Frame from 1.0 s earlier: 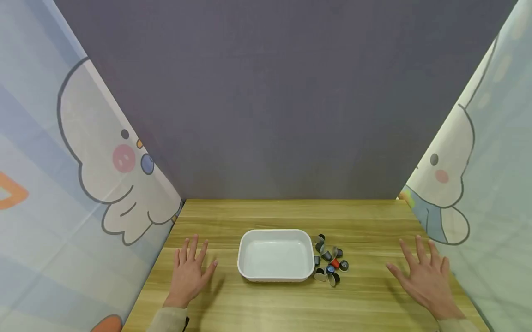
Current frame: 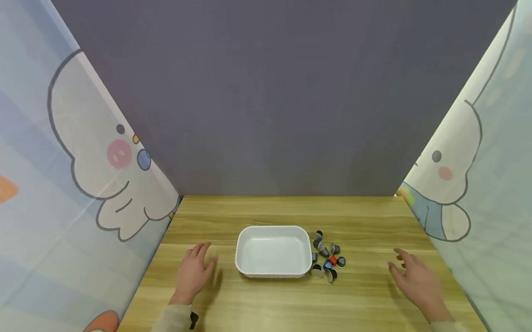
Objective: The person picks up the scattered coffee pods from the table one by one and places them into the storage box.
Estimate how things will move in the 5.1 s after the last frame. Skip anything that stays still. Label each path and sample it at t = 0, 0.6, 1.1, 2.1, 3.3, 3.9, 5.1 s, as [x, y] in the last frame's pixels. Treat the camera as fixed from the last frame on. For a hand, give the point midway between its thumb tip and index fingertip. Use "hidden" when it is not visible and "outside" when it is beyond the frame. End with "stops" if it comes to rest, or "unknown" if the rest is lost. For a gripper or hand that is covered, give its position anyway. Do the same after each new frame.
white rectangular storage box: [274, 252] [274, 252] [273, 251] [274, 250] [270, 241] stops
left hand: [209, 256] [226, 259] [235, 259] [249, 264] [236, 250] stops
right hand: [396, 262] [384, 275] [373, 275] [370, 276] [368, 276] [365, 276] [356, 271]

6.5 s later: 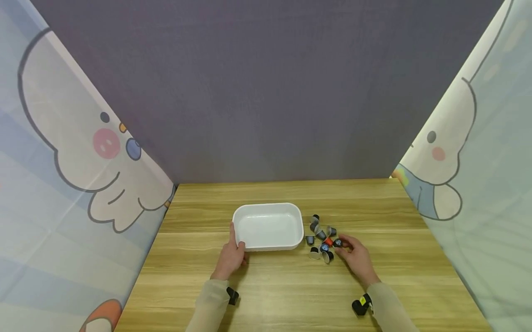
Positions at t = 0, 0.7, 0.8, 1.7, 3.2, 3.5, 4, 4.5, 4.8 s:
blue-gray coffee pod: [338, 243] [339, 243] [339, 243] [338, 235] [305, 211] [297, 207] [289, 205] [281, 204] [282, 206]
right hand: [340, 247] [340, 247] [340, 247] [341, 238] [302, 214] [294, 210] [286, 208] [279, 207] [279, 209]

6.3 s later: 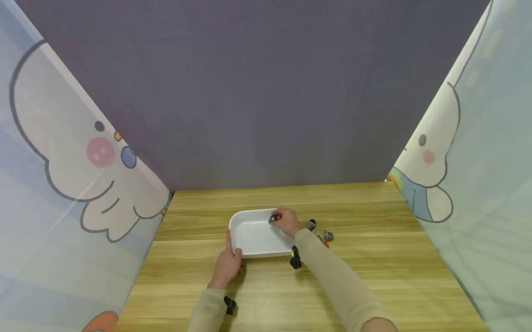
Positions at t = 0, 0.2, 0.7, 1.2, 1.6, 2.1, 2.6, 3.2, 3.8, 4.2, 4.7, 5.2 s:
black coffee pod: [312, 223] [312, 223] [312, 223] hidden hidden hidden hidden [312, 224] [313, 224] [312, 225] [307, 221] [297, 217]
right hand: [270, 223] [270, 225] [271, 223] [277, 221] [288, 217] [303, 216] [311, 223] [311, 227] [312, 228] [312, 226] [307, 221] [297, 218]

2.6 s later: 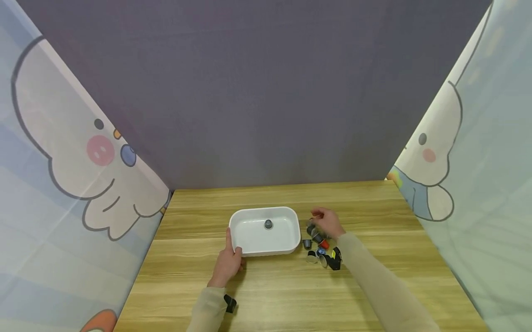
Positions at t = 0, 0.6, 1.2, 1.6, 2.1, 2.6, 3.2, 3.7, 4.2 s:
black coffee pod: hidden [313, 220] [314, 221] [313, 221] [308, 218] [297, 214] [284, 213] [269, 212] [257, 217]
right hand: [312, 219] [312, 224] [312, 225] [313, 223] [307, 218] [297, 215] [283, 214] [266, 214] [254, 218]

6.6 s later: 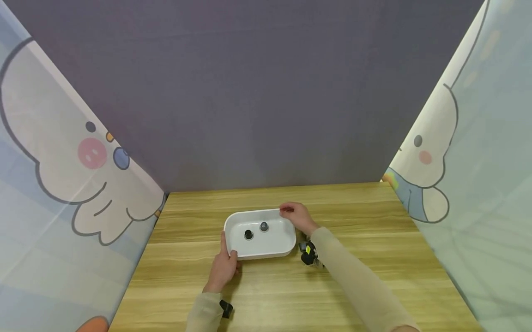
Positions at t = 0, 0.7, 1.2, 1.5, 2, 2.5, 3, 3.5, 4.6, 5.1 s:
gray coffee pod: [324, 237] [324, 237] [324, 237] [324, 237] [325, 238] [324, 238] [325, 237] [325, 233] [303, 224] [291, 220]
right hand: [279, 214] [307, 220] [323, 231] [326, 238] [325, 244] [325, 242] [324, 242] [325, 239] [302, 227] [288, 223]

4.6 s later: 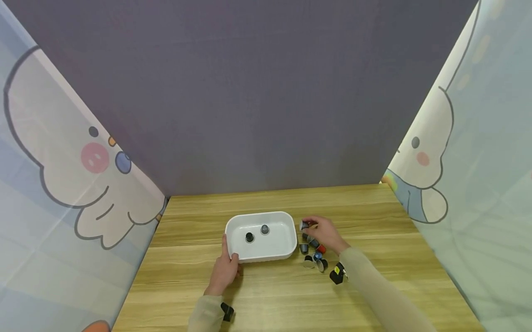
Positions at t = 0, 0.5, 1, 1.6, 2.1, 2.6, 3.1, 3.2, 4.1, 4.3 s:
gray coffee pod: [304, 225] [292, 222] [284, 219] [276, 212] [269, 213] [259, 220] [258, 238] stops
right hand: [303, 229] [289, 225] [283, 223] [273, 215] [265, 216] [256, 224] [261, 223] [262, 221] [292, 215] [296, 222]

